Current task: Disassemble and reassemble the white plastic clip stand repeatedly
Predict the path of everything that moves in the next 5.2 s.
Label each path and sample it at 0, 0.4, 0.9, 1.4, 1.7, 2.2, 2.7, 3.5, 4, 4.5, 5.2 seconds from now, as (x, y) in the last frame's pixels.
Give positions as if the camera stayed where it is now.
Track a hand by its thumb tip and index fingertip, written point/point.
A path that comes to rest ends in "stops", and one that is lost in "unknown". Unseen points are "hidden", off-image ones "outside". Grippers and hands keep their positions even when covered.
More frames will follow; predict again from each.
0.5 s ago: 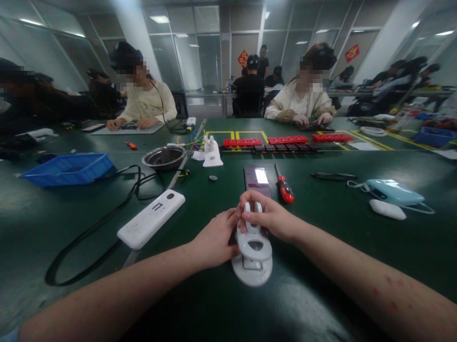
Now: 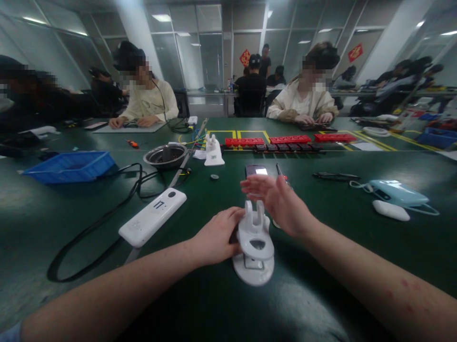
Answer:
white plastic clip base: (255, 255) (255, 255) (252, 250) (253, 237) (250, 230) (252, 242) (252, 241) (251, 242) (251, 236) (252, 241) (252, 244)
white forked hinge piece: (254, 216) (254, 216) (251, 202) (240, 195) (238, 193) (240, 196) (241, 195) (242, 196) (240, 194) stops
small round washer: (276, 223) (276, 223) (276, 222) (275, 195) (252, 210) (249, 217) (248, 222) (249, 222) (246, 221) (244, 220) (241, 219)
right hand: (274, 178)/(248, 181) (268, 189)/(255, 183) (275, 226)/(275, 220) (274, 201)/(279, 198) (260, 213)/(254, 215) (251, 217)/(247, 216) (263, 214)/(254, 189) (284, 213)/(287, 220) (265, 220)/(262, 225) (249, 217)/(251, 224) (247, 221)/(240, 184)

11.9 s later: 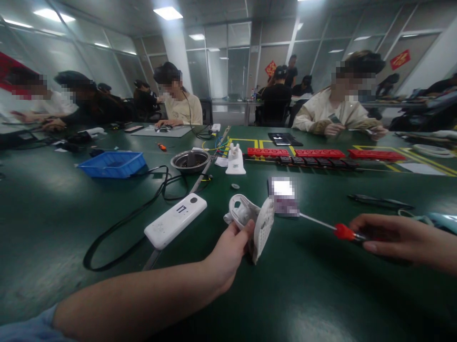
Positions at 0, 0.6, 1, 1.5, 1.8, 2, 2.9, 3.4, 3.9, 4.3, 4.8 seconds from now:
white plastic clip base: (257, 226) (288, 257) (285, 270) (319, 299) outside outside outside outside outside outside (271, 278)
white forked hinge piece: (228, 219) (253, 210) (264, 223) (316, 244) outside outside (302, 260) (204, 219) stops
red and black screwdriver: (344, 231) (331, 220) stops
left hand: (250, 221)/(252, 217) (278, 258)/(271, 228) (266, 261)/(276, 239) (291, 311)/(286, 240) (285, 309)/(294, 256) (280, 299)/(288, 253) outside outside outside/(310, 332) outside/(318, 298) (269, 276)/(258, 229)
right hand: (356, 236)/(350, 230) (321, 209)/(332, 210) (280, 236)/(279, 212) (320, 260)/(321, 252) outside outside (298, 253)/(303, 254) (414, 237)/(397, 233) outside (391, 340)/(354, 278) (285, 231)/(276, 222)

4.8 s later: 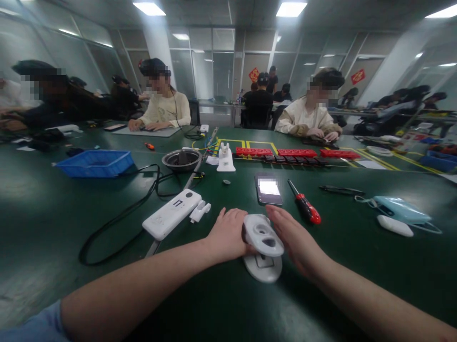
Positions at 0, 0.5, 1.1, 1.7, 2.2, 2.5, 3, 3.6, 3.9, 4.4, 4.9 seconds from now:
white plastic clip base: (263, 247) (263, 242) (268, 240) (260, 237) (260, 239) (259, 238) (260, 238) (261, 238) (261, 238) (261, 237) (258, 239)
left hand: (260, 251)/(250, 215) (257, 243)/(253, 213) (257, 235)/(264, 209) (251, 240)/(255, 210) (255, 244)/(255, 210) (253, 240)/(255, 210) (253, 240)/(255, 210) (254, 239)/(256, 210) (254, 240)/(255, 211) stops
right hand: (272, 211)/(264, 207) (291, 211)/(282, 208) (288, 233)/(276, 217) (263, 247)/(270, 258) (266, 248)/(268, 251) (263, 245)/(266, 251) (266, 254)/(263, 251) (286, 225)/(284, 225) (284, 240)/(279, 234) (290, 230)/(286, 230) (249, 194)/(247, 194)

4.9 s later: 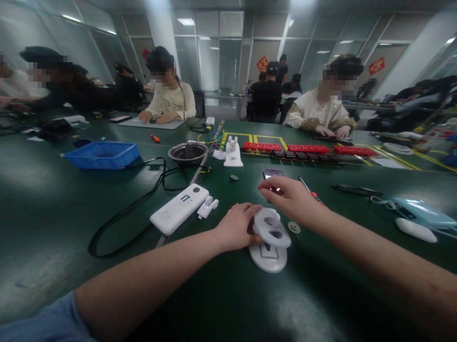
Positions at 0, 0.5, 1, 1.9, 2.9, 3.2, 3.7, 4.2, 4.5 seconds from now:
white plastic clip base: (270, 239) (269, 247) (270, 240) (270, 246) (268, 244) (271, 226) (269, 231) (272, 243) (270, 235)
white forked hinge piece: (208, 206) (204, 211) (273, 176) (272, 207) (265, 201) (259, 193) (256, 194) (261, 196) (260, 195)
small round washer: (294, 227) (294, 227) (294, 227) hidden (295, 218) (293, 203) (268, 209) (270, 213) (268, 213)
left hand: (264, 242)/(264, 208) (263, 242)/(259, 211) (264, 242)/(263, 207) (264, 242)/(267, 211) (266, 226)/(262, 214) (269, 210)/(262, 214) (262, 218)/(254, 222) (259, 219)/(255, 225) (258, 216)/(252, 224)
right hand: (262, 191)/(258, 191) (197, 212)/(209, 204) (270, 174)/(267, 167) (266, 214)/(261, 205) (295, 222)/(297, 218) (296, 204)/(293, 204) (276, 209)/(276, 211) (284, 214)/(269, 186) (278, 212)/(269, 184)

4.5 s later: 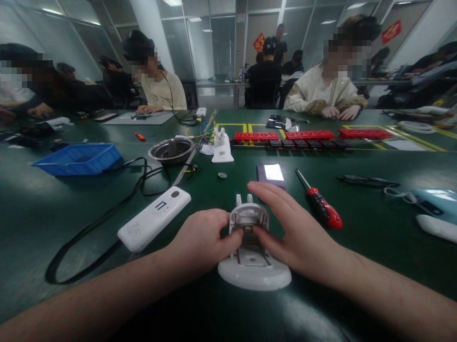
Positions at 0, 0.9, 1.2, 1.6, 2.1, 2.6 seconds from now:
left hand: (239, 230)/(232, 238) (238, 229)/(229, 239) (237, 228)/(229, 238) (238, 227)/(230, 236) (236, 229)/(233, 234) (249, 240)/(254, 220)
right hand: (262, 225)/(247, 190) (290, 236)/(292, 246) (275, 226)/(273, 229) (254, 230)/(254, 238) (251, 226)/(236, 199) (245, 229)/(238, 188)

